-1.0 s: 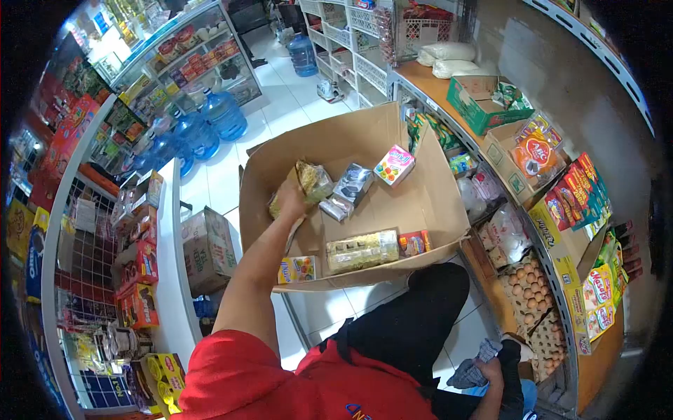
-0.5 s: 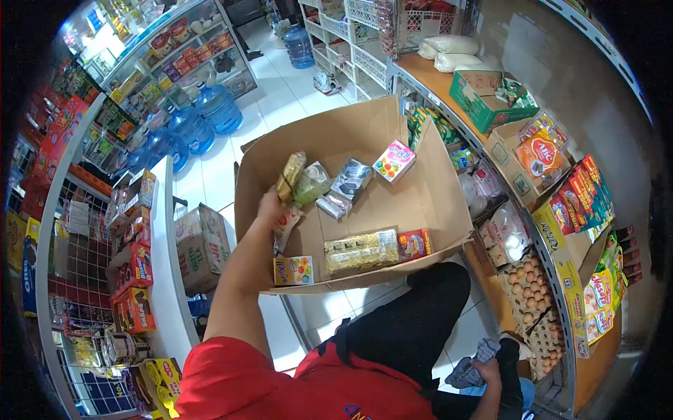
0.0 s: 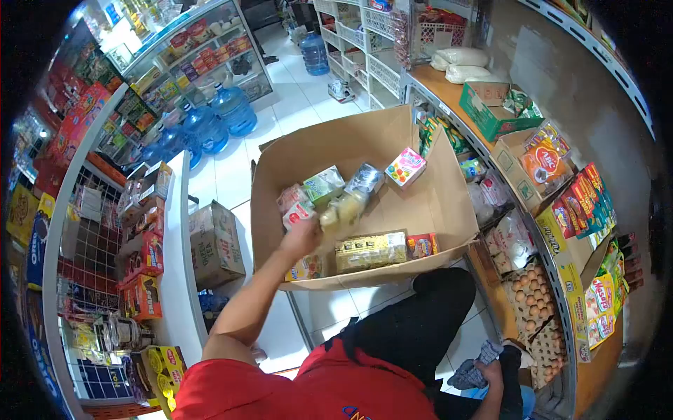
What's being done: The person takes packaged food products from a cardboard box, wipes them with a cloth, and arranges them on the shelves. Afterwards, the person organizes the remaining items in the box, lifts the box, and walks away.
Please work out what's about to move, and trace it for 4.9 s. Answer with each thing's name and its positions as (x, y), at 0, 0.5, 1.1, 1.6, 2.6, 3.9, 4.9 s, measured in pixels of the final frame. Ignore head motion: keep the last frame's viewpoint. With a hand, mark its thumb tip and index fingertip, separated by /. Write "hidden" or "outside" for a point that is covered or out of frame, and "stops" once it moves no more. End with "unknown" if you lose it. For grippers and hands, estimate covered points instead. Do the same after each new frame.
large open cardboard box: (361, 202) (361, 202) (356, 202) (363, 192) (356, 204) (385, 209) (307, 127)
gold snack pack: (341, 213) (346, 239) (344, 238) (345, 218) (329, 215) (353, 209) (285, 117)
blue-gray checkered cloth: (476, 367) (503, 315) (469, 245) (475, 231) (473, 226) hidden (400, 151)
left hand: (317, 233)/(316, 229) (280, 202)/(267, 183) (268, 230)/(264, 219) (272, 225)/(272, 213) (272, 208)/(267, 210) (288, 220)/(268, 183) (226, 119)/(232, 112)
right hand: (474, 364)/(483, 356) (508, 298)/(518, 289) (461, 242)/(470, 232) (466, 211)/(469, 217) (449, 202)/(460, 206) (487, 207)/(500, 207) (387, 146)/(400, 157)

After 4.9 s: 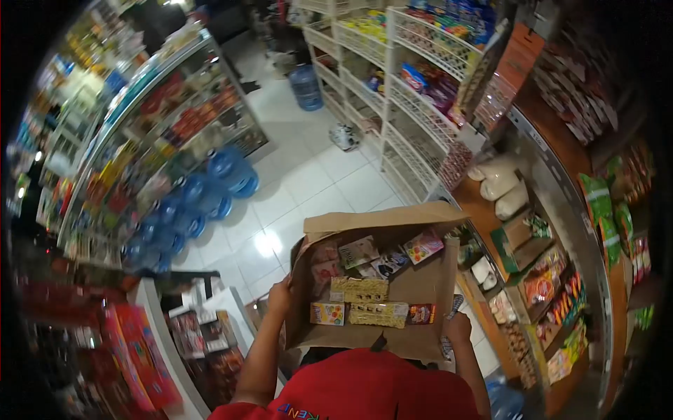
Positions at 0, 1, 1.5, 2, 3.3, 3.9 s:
large open cardboard box: (373, 286) (336, 240) (317, 193) (291, 181) (269, 147) (272, 161)
gold snack pack: (359, 290) (330, 253) (311, 203) (286, 191) (258, 152) (260, 161)
blue-gray checkered cloth: (452, 320) (420, 287) (375, 224) (344, 184) (297, 163) (300, 191)
left hand: (292, 287)/(293, 274) (253, 256)/(252, 253) (254, 204)/(253, 204) (234, 206)/(234, 208) (229, 151)/(228, 152) (234, 159)/(234, 159)
right hand: (444, 317)/(451, 322) (404, 291)/(404, 294) (369, 233)/(370, 239) (343, 192)/(345, 196) (289, 167)/(292, 173) (289, 191)/(294, 199)

